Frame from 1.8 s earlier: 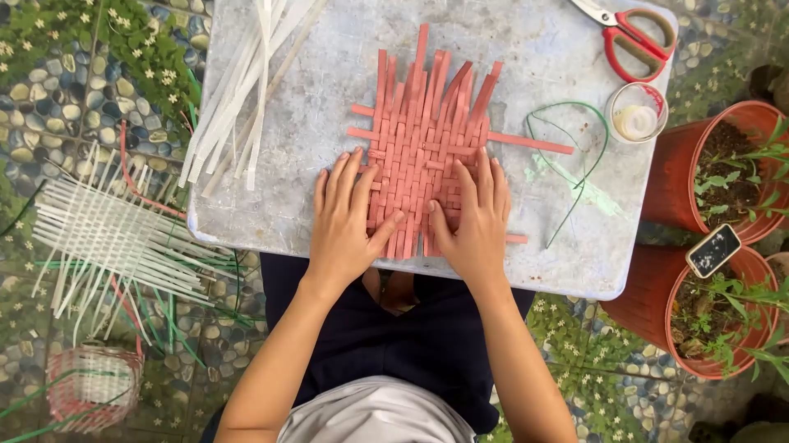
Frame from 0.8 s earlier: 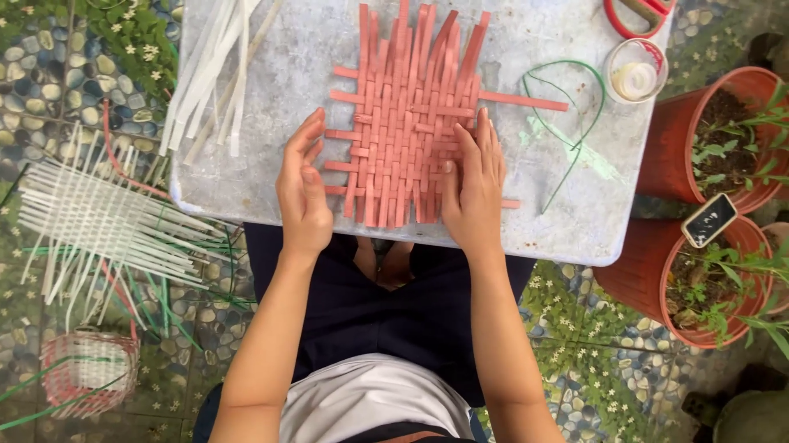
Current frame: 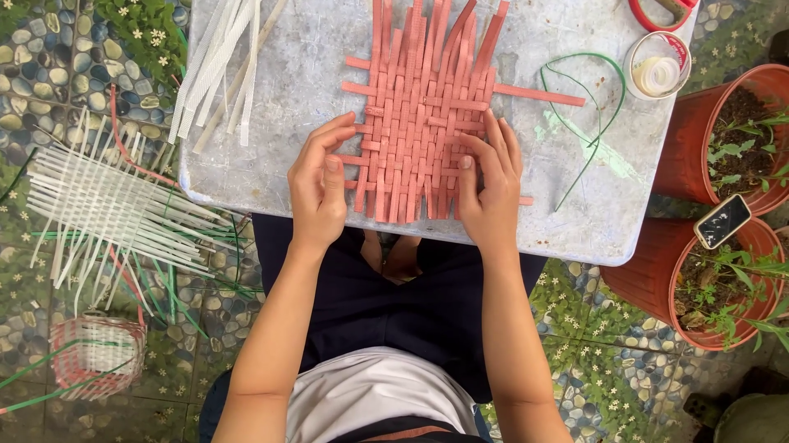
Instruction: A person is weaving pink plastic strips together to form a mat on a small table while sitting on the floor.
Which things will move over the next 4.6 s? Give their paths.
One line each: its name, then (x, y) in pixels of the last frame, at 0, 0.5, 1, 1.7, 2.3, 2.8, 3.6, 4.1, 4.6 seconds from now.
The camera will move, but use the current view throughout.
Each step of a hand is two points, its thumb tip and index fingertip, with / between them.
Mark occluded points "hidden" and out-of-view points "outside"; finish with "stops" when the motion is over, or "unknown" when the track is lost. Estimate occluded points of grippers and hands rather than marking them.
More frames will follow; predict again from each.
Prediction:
pink woven plastic mat: (415, 128) (415, 128) (422, 128) (422, 135) (399, 136) (388, 130) stops
left hand: (331, 154)/(355, 130) (340, 152)/(362, 138) (360, 153)/(353, 133) (370, 166)/(367, 135) (351, 160)/(323, 120) (334, 154)/(316, 121) (402, 166)/(395, 128) (400, 173)/(396, 135) (400, 173)/(396, 136)
right hand: (467, 156)/(459, 137) (462, 158)/(458, 139) (470, 154)/(498, 124) (489, 163)/(522, 133) (477, 167)/(492, 131) (534, 123)/(549, 97) (431, 127)/(428, 116) (437, 133)/(441, 125) (447, 123)/(451, 131)

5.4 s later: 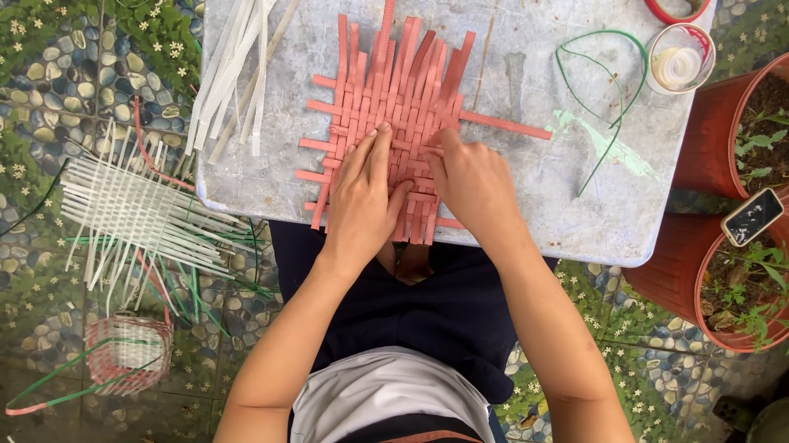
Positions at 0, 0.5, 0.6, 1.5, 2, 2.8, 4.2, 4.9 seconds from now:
left hand: (409, 181)/(387, 127) (409, 181)/(386, 124) (408, 182)/(386, 125) (408, 182)/(389, 130) (405, 181)/(393, 132) (358, 147)/(355, 145) (354, 183)/(346, 180) (338, 187)/(332, 181)
right hand: (431, 162)/(440, 153) (450, 167)/(455, 167) (461, 167)/(461, 169) (427, 175)/(446, 161) (462, 185)/(452, 172) (378, 188)/(379, 150) (390, 166)/(387, 125) (390, 166)/(387, 127)

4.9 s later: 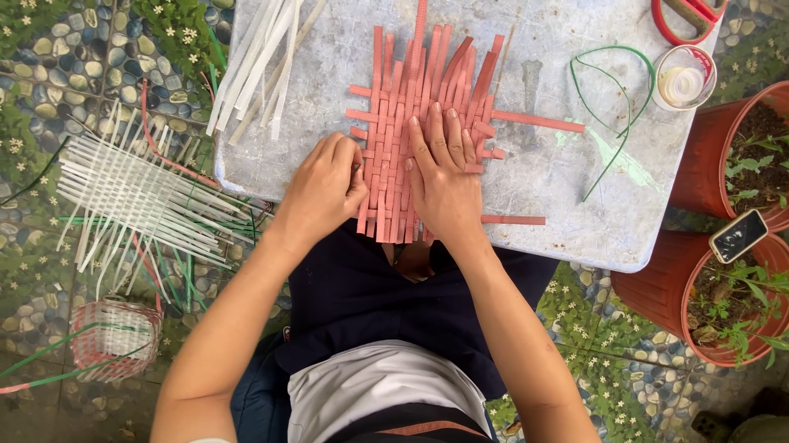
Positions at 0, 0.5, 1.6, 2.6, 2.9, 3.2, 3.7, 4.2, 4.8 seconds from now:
pink woven plastic mat: (422, 138) (422, 141) (427, 143) (428, 141) (428, 140) (428, 141) (427, 143) (428, 146) (420, 172)
left hand: (358, 175)/(354, 168) (347, 164)/(338, 151) (447, 212)/(427, 165) (437, 219)/(429, 170) (436, 220)/(430, 171) (436, 220)/(430, 172) (435, 221)/(429, 172) (435, 223)/(428, 174) (424, 256)/(432, 213)
right hand: (409, 159)/(411, 120) (410, 159)/(411, 120) (467, 194)/(465, 178) (477, 192)/(479, 186) (463, 206)/(465, 190) (464, 204)/(465, 194) (490, 202)/(482, 203) (562, 180)/(527, 190) (472, 306)/(454, 309)

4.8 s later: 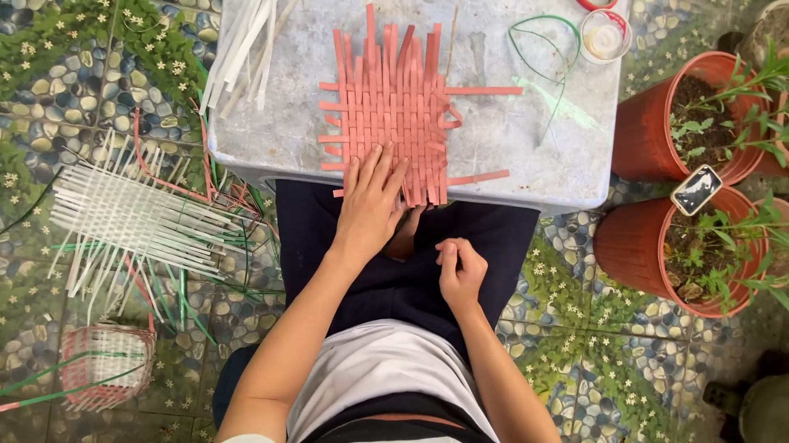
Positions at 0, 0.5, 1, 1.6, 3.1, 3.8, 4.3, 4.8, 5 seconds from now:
pink woven plastic mat: (392, 126) (409, 152) (419, 186) (428, 211) (417, 89) (412, 105) (412, 105) (408, 89) (400, 93)
left hand: (405, 206)/(406, 160) (443, 232)/(436, 190) (376, 221)/(373, 199) (278, 257)/(282, 239) (380, 127)/(358, 94) (359, 170)/(351, 150) (362, 176)/(347, 150) (389, 111)/(389, 96) (421, 84)/(410, 64)
right hand: (453, 241)/(438, 250) (479, 235)/(454, 190) (470, 227)/(472, 215) (497, 238)/(511, 204) (528, 102)/(500, 96) (507, 135)/(497, 119) (498, 139)/(493, 121) (450, 78)/(490, 10) (435, 46)/(437, 19)

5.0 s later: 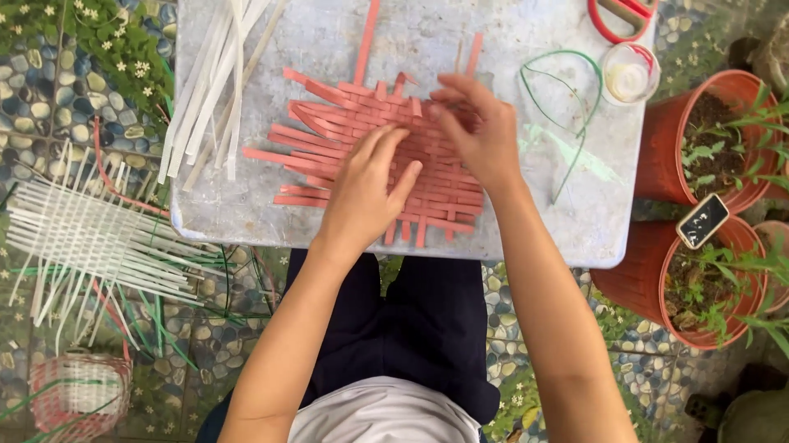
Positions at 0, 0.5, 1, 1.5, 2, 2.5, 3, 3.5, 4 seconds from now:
pink woven plastic mat: (392, 158) (391, 154) (390, 160) (390, 155) (394, 144) (392, 150) (394, 148) (333, 81) (398, 103)
left hand: (418, 162)/(405, 130) (433, 155)/(429, 103) (425, 166)/(433, 93) (442, 229)/(434, 165) (376, 224)/(395, 190) (377, 251)/(379, 201) (342, 218)/(356, 204) (218, 173)/(226, 163) (373, 201)/(390, 174)
right hand: (435, 109)/(438, 79) (508, 103)/(506, 75) (492, 102)/(504, 65) (501, 94)/(495, 76) (525, 128)/(507, 129) (546, 210)/(480, 176) (600, 231)/(525, 175) (589, 214)/(507, 180) (574, 208)/(500, 178)

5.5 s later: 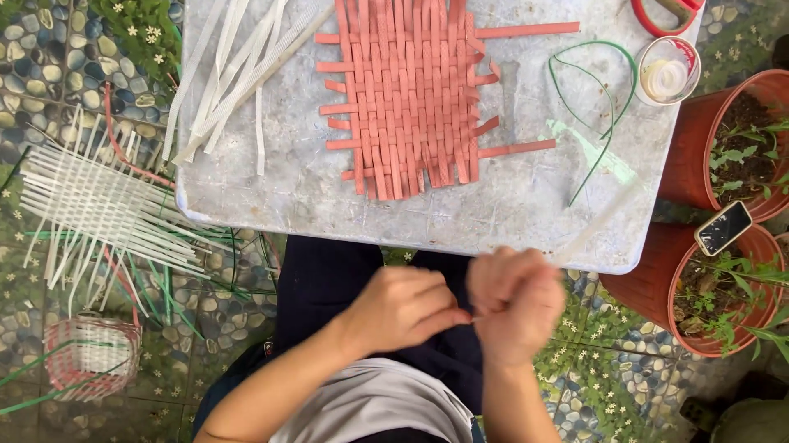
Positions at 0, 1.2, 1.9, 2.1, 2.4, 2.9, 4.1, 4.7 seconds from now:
single white plastic strip: (573, 246) (441, 171) (443, 177) (449, 181) (449, 182) (446, 189) stops
left hand: (469, 310)/(449, 311) (422, 176)/(414, 129) (429, 133)/(429, 133) (432, 130)/(432, 135) (432, 127)/(430, 136) (431, 132)/(429, 140) (429, 146)/(426, 149) (433, 147)/(427, 149)
right hand: (558, 273)/(497, 296) (456, 193)/(445, 172) (451, 198)/(439, 174) (451, 199)/(440, 171) (450, 200)/(441, 169) (447, 199)/(439, 168) (454, 201)/(446, 177) (455, 206)/(448, 183)

